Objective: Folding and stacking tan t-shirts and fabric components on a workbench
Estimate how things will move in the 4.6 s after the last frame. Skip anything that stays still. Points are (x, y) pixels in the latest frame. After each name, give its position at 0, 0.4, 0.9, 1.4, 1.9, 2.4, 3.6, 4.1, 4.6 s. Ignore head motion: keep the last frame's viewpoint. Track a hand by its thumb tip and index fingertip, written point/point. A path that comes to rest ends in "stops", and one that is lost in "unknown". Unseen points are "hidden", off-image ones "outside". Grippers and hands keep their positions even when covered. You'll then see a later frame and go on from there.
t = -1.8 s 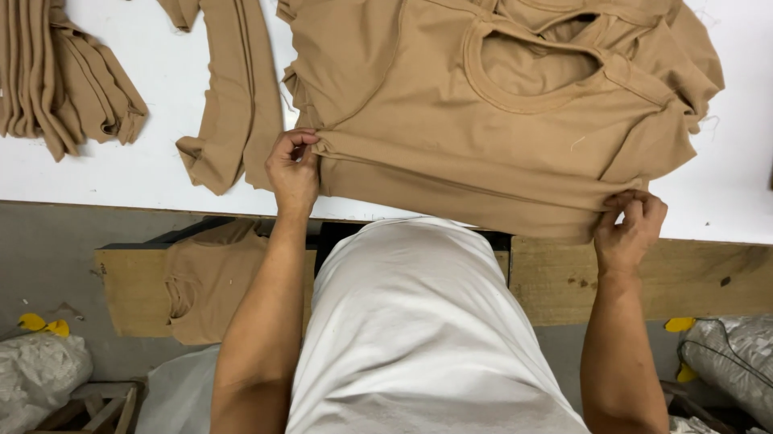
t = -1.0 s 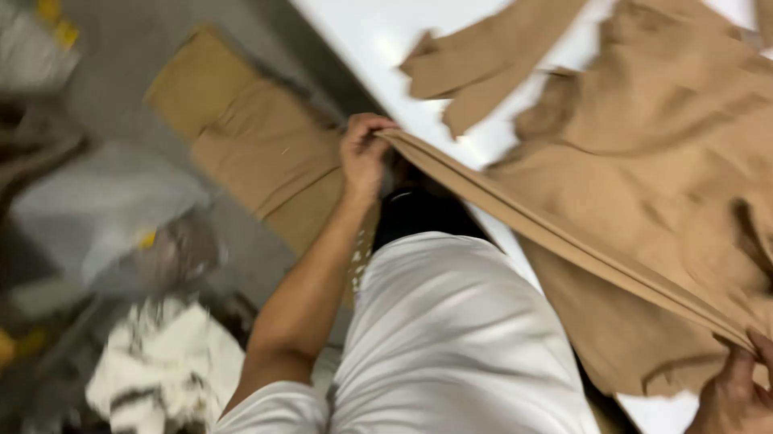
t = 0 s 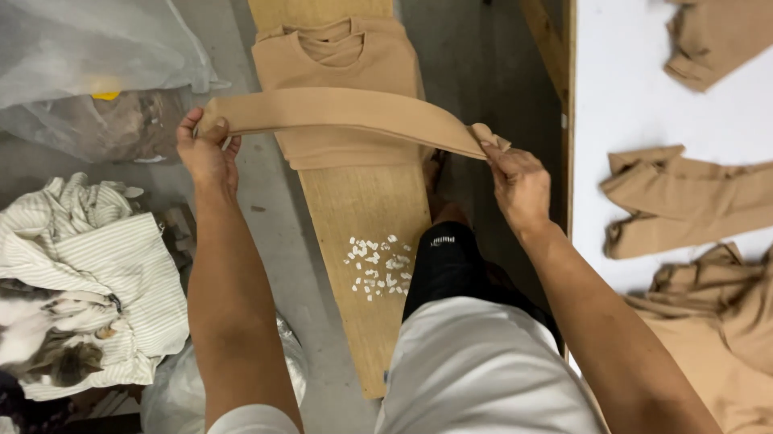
tan fabric band: (344, 108) (358, 128) stops
left hand: (224, 128)/(202, 119) (269, 194)/(257, 194) (410, 211)/(414, 210) (396, 229)/(396, 223) (420, 213)/(418, 206) (635, 217)/(647, 200) unknown
right hand: (490, 161)/(482, 147) (478, 257)/(473, 234) (495, 295)/(504, 295) (586, 363)/(587, 332) (642, 382)/(690, 390) (632, 372)/(682, 378) (701, 427)/(730, 428) outside outside

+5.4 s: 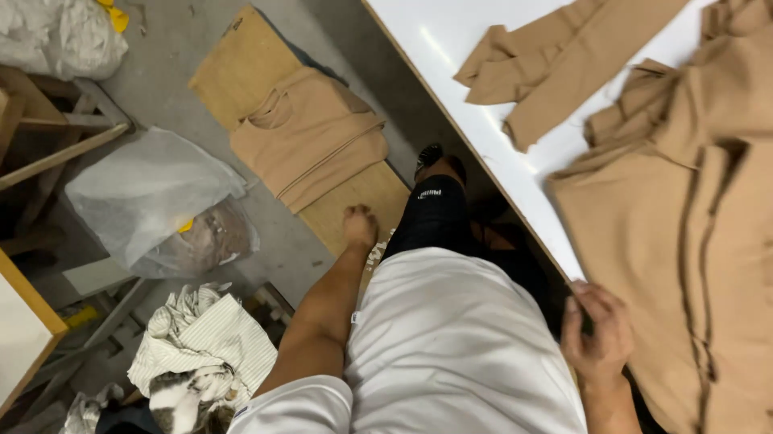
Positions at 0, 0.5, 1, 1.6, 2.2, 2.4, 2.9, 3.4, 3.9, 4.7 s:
tan fabric band: (332, 160) (332, 160) (335, 149) (318, 144) (328, 159) (336, 161) (340, 158) (336, 160) (330, 167) (253, 131)
stack of folded tan t-shirts: (307, 137) (307, 137) (299, 132) (297, 132) (302, 135) (305, 140) (313, 141) (314, 140) (304, 143) (276, 144)
left hand: (371, 214)/(371, 204) (349, 149)/(343, 139) (341, 166)/(339, 157) (323, 129)/(322, 125) (358, 180)/(364, 171) (338, 201)/(342, 194) (279, 193)/(294, 197) (283, 192)/(289, 194) (282, 200)/(305, 199) (174, 175)/(164, 175)
right hand: (585, 299)/(589, 289) (399, 172)/(406, 164) (380, 139)/(384, 137) (369, 143)/(374, 144) (388, 143)/(388, 138) (398, 145)/(398, 137) (404, 138)/(405, 131) (409, 138)/(416, 128) (393, 140)/(395, 128) (345, 87)/(341, 76)

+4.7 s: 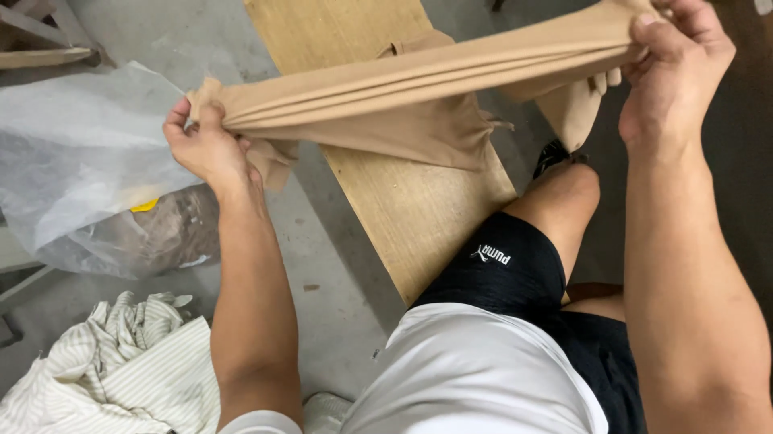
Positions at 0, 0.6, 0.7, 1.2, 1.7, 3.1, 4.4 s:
tan fabric band: (423, 66) (438, 219) (434, 215) (431, 215) hidden hidden hidden
stack of folded tan t-shirts: (423, 106) (419, 166) (417, 162) (417, 162) (407, 149) (400, 141) (404, 148)
left hand: (217, 113)/(194, 108) (315, 230)/(307, 235) (309, 228)/(299, 234) (292, 227)/(290, 222) (299, 139)/(301, 146) (291, 139)/(292, 133) (291, 162)/(286, 156)
right hand: (637, 29)/(650, 5) (562, 217)/(565, 197) (557, 223)/(562, 199) (560, 216)/(558, 208) (557, 146)/(555, 158) (553, 142)/(550, 145) (541, 171)/(538, 153)

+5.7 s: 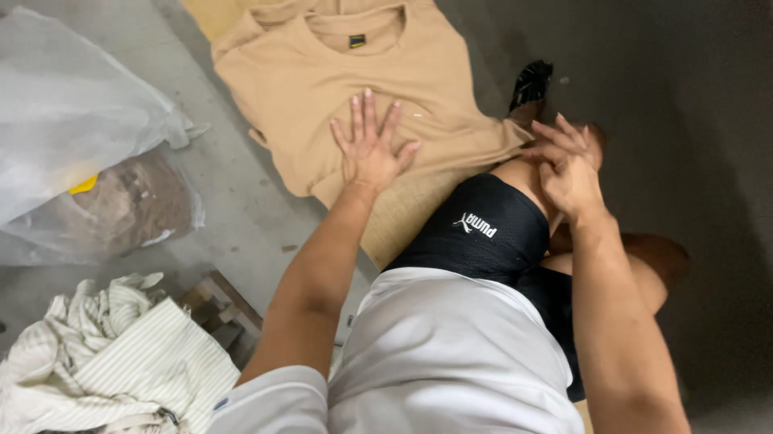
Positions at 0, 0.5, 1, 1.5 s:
tan fabric band: (417, 157) (400, 129) (400, 129) (390, 135)
stack of folded tan t-shirts: (360, 96) (344, 59) (344, 59) (348, 55)
left hand: (417, 147)/(402, 105) (382, 159)/(360, 116) (294, 158)/(301, 141) (290, 166)/(316, 178)
right hand: (547, 168)/(523, 158) (557, 184)/(542, 160) (520, 160)/(513, 147) (483, 111)/(502, 86)

